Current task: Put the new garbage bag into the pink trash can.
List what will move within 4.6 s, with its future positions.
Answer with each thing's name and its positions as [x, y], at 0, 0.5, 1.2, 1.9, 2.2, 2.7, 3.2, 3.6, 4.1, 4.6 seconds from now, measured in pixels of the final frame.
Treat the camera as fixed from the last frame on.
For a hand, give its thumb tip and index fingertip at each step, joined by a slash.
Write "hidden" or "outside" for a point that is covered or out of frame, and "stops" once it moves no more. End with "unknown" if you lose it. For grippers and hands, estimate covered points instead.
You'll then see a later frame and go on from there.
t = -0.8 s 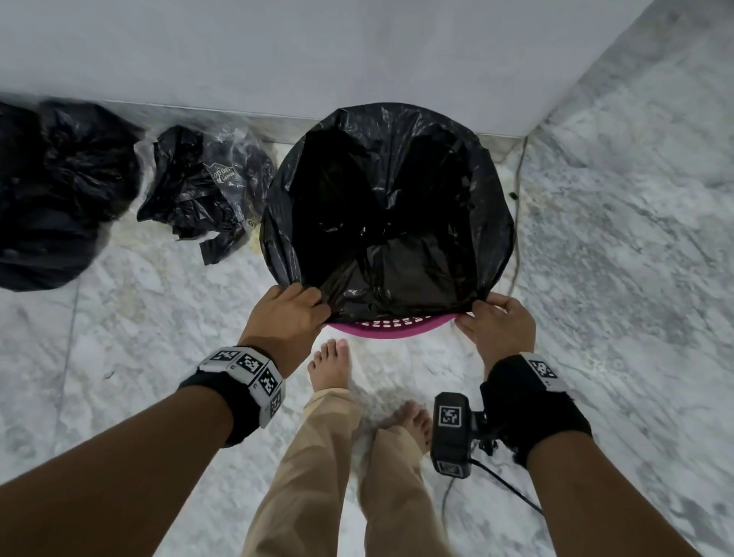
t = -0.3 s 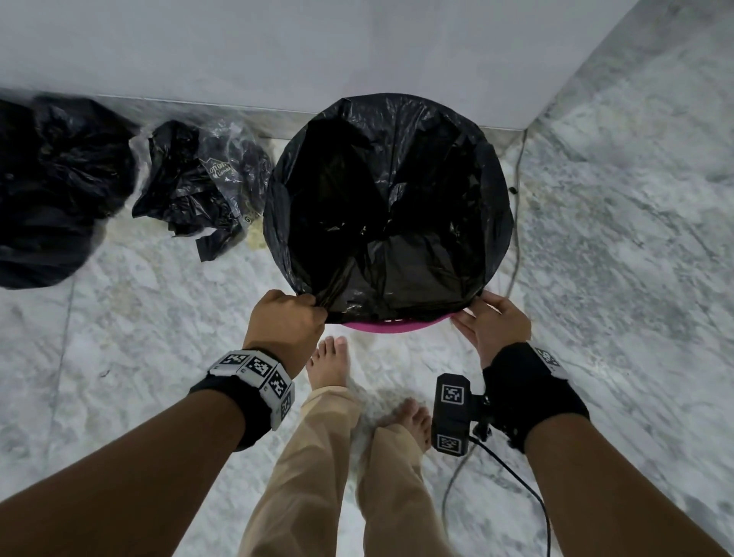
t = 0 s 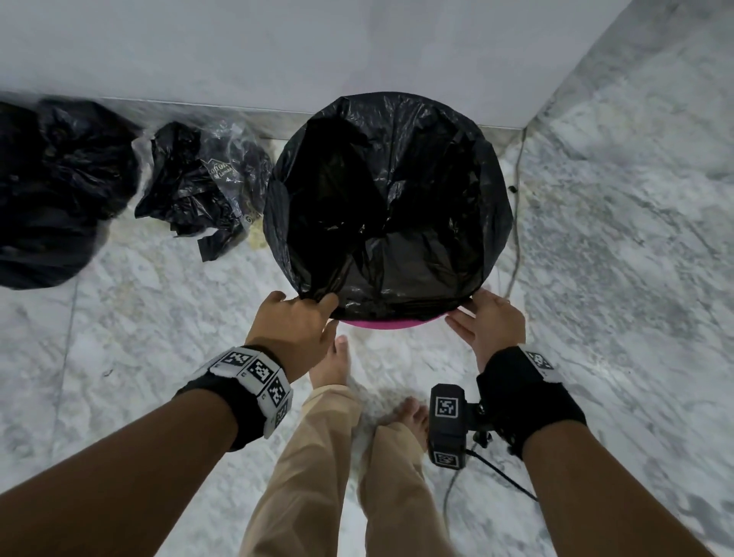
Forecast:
black garbage bag liner: [388, 207] [389, 210] [390, 212] [389, 214] [397, 215] [392, 207] [390, 209] [383, 197] [390, 227] [389, 216]
left hand: [326, 337]/[319, 324] [315, 355]/[332, 347] [362, 326]/[360, 336] [286, 269]/[293, 292] [316, 330]/[313, 322] [290, 248]/[285, 263] [274, 253]/[275, 256] [376, 245]/[371, 224] [387, 296]/[366, 300] [389, 257]/[374, 265]
right hand: [471, 294]/[463, 289] [474, 288]/[473, 296] [481, 293]/[469, 298] [499, 260]/[499, 267] [499, 273]/[494, 274] [501, 259]/[493, 265] [504, 253]/[496, 262] [429, 179]/[425, 177] [395, 181]/[395, 177] [392, 170]/[397, 167]

